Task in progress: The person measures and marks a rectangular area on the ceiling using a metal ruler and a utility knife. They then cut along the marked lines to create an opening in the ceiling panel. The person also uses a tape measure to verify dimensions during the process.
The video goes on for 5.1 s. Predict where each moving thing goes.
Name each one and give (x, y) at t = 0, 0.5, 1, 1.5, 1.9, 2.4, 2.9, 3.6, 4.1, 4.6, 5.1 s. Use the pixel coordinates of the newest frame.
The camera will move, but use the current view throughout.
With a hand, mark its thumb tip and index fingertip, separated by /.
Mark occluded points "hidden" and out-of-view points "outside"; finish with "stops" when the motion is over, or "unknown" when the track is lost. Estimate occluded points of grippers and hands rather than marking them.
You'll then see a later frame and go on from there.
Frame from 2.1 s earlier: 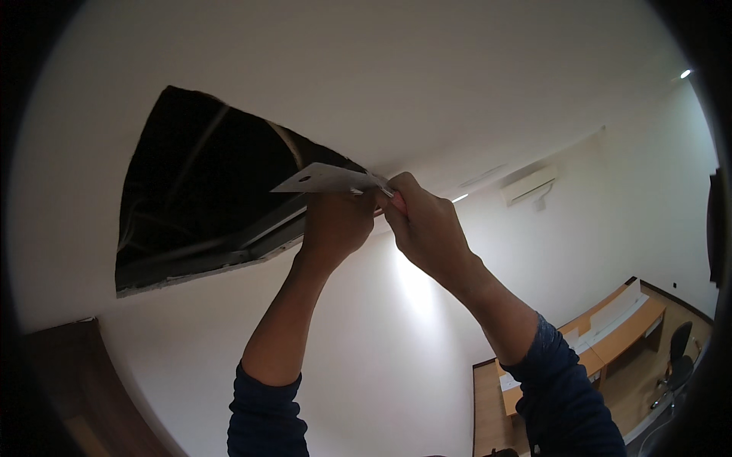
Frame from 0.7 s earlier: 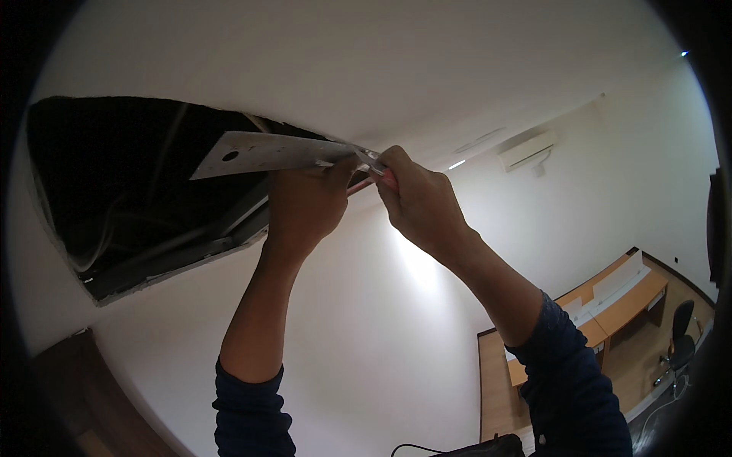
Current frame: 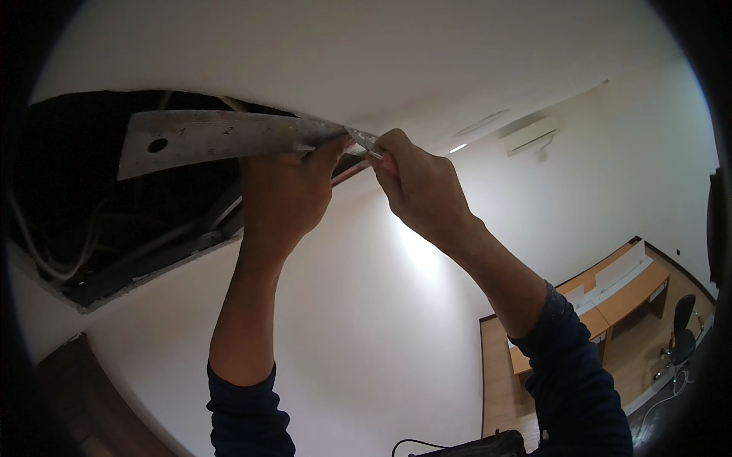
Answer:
metal L-shaped square ruler with red label: (315, 134) (319, 137) (324, 141) (323, 137) (325, 139) (324, 139) (320, 137) (276, 193) (285, 181) stops
red utility knife: (388, 163) (386, 163) (421, 174) (396, 168) (399, 167) (401, 169) (422, 183) (480, 161) (471, 127) (439, 140) (449, 179)
left hand: (341, 145)/(335, 145) (339, 145)/(336, 144) (348, 145)/(334, 154) (344, 141)/(336, 151) (345, 144)/(339, 148) (346, 145)/(338, 149) (336, 155)/(328, 162) (275, 162)/(286, 174) (275, 156)/(283, 167) (273, 155)/(281, 166) (268, 150)/(281, 163)
right hand: (373, 160)/(385, 157) (371, 158)/(383, 154) (411, 170)/(419, 171) (384, 167)/(393, 161) (387, 164)/(397, 160) (391, 166)/(400, 163) (413, 184)/(421, 177) (452, 162)/(452, 140) (437, 130)/(440, 119) (416, 137)/(419, 134) (437, 176)/(441, 173)

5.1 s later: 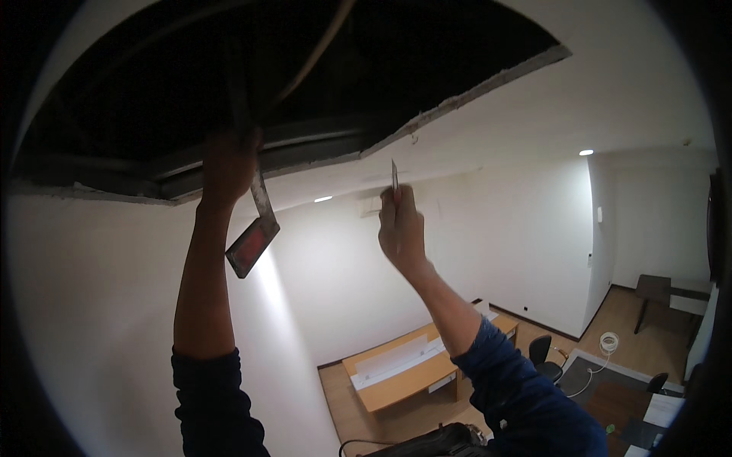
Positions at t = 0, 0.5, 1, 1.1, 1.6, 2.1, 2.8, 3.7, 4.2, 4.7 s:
red utility knife: (397, 200) (442, 156) (442, 152) (438, 162) (440, 154) (426, 166) (420, 165) (411, 168) (406, 167) (396, 197)
right hand: (391, 196)/(391, 196) (426, 155)/(423, 155) (423, 163)/(420, 152) (422, 167)/(417, 158) (423, 162)/(414, 160) (412, 170)/(407, 168) (404, 167)/(402, 165) (396, 164)/(395, 164) (388, 162)/(386, 167) (383, 194)/(382, 195)

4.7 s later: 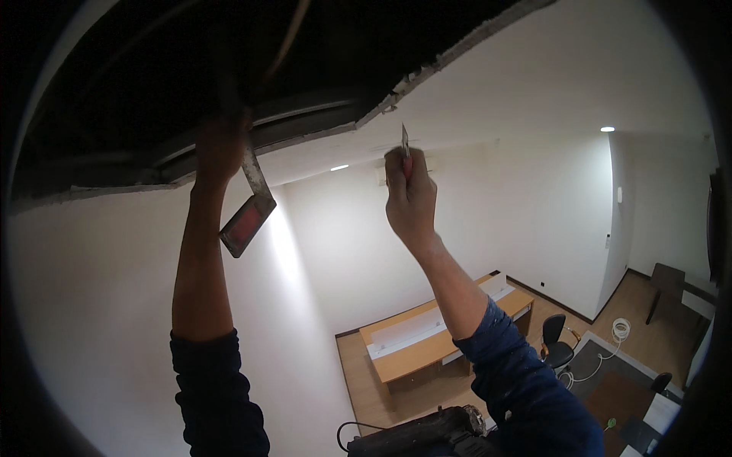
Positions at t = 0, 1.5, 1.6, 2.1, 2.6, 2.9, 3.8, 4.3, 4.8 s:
red utility knife: (407, 167) (398, 153) (399, 150) (390, 149) (376, 160) (389, 163) (387, 151) (381, 153) (378, 161)
left hand: (246, 115)/(241, 127) (242, 109)/(245, 125) (244, 109)/(245, 124) (239, 109)/(243, 122) (238, 109)/(244, 120) (235, 110)/(241, 119) (231, 113)/(236, 120) (232, 112)/(234, 121) (238, 111)/(243, 124)
right hand: (392, 163)/(392, 165) (383, 147)/(381, 153) (384, 143)/(381, 149) (373, 142)/(371, 148) (366, 154)/(366, 160) (372, 155)/(371, 159) (370, 145)/(368, 149) (361, 146)/(362, 152) (363, 155)/(362, 161)

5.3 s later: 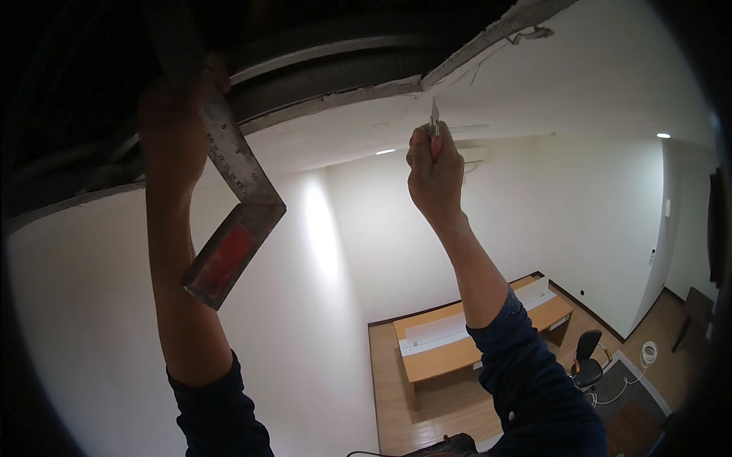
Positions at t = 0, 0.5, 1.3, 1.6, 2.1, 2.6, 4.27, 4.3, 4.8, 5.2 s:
metal L-shaped square ruler with red label: (217, 128) (222, 132) (163, 153) (162, 155) (160, 154) (160, 155) (161, 160) (163, 160) (172, 154) (175, 152)
red utility knife: (436, 145) (425, 161) (410, 156) (419, 151) (412, 150) (409, 150) (460, 157) (470, 149) (505, 130) (536, 121)
left hand: (208, 67)/(222, 78) (214, 68)/(228, 87) (173, 97)/(174, 122) (170, 95)/(176, 114) (164, 94)/(167, 118) (164, 92)/(166, 115) (161, 100)/(170, 113) (163, 98)/(172, 114) (167, 95)/(175, 117) (172, 94)/(181, 122)
right hand: (413, 134)/(415, 143) (407, 161)/(411, 156) (420, 138)/(391, 138) (427, 129)/(398, 130) (416, 128)/(391, 132) (410, 127)/(393, 137) (444, 141)/(438, 133) (452, 133)/(448, 124) (477, 117)/(480, 107) (508, 105)/(505, 100)

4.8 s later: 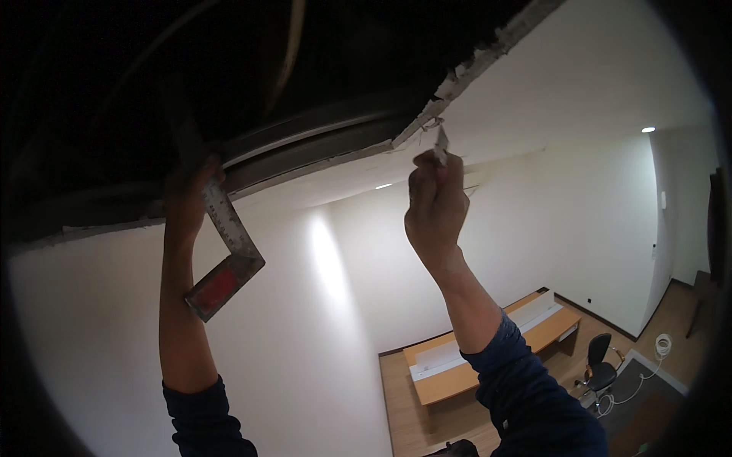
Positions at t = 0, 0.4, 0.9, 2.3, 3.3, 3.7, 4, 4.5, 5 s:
metal L-shaped square ruler with red label: (215, 200) (218, 199) (212, 201) (213, 200) (213, 205) (213, 220) (343, 338) (437, 381) (447, 377)
red utility knife: (440, 173) (457, 164) (433, 173) (425, 216) (412, 179) (404, 219) (406, 364) (475, 400) (479, 406)
left hand: (210, 158)/(215, 173) (214, 158)/(220, 177) (204, 159)/(212, 176) (208, 158)/(215, 174) (212, 158)/(215, 169) (207, 187)/(208, 184) (345, 323)/(347, 317) (387, 180)/(371, 144) (383, 152)/(362, 149)
right hand: (420, 167)/(421, 159) (436, 157)/(434, 154) (412, 170)/(411, 174) (412, 211)/(409, 211) (397, 181)/(399, 185) (393, 224)/(396, 225) (386, 379)/(381, 358) (456, 405)/(464, 403) (460, 412)/(469, 409)

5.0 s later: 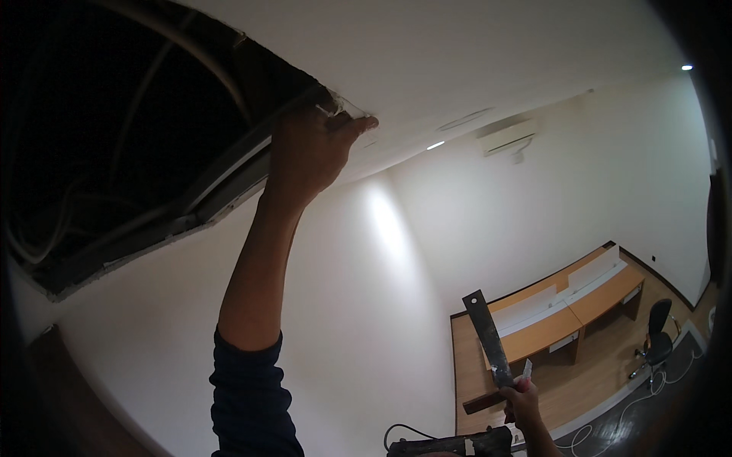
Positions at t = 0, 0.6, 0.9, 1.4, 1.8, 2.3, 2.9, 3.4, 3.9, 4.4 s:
metal L-shaped square ruler with red label: (494, 352) (494, 355) (496, 353) (501, 351) (499, 353) (499, 355) (502, 330) (369, 289) (225, 187) (238, 189)
red utility knife: (523, 386) (525, 387) (527, 386) (533, 380) (530, 385) (530, 384) (541, 357) (460, 326) (389, 127) (368, 122)
left hand: (375, 123)/(354, 124) (379, 122)/(362, 110) (378, 106)/(365, 96) (389, 104)/(373, 101) (381, 119)/(369, 112) (400, 109)/(379, 100) (373, 169)/(348, 135) (365, 267)/(388, 282) (213, 142)/(228, 156) (222, 142)/(238, 164)
right hand: (503, 391)/(512, 388) (505, 394)/(515, 392) (506, 393)/(517, 390) (511, 387)/(522, 385) (509, 390)/(520, 388) (508, 390)/(517, 389) (517, 361)/(526, 360) (441, 318)/(443, 319) (364, 156)/(368, 141) (348, 124)/(356, 167)

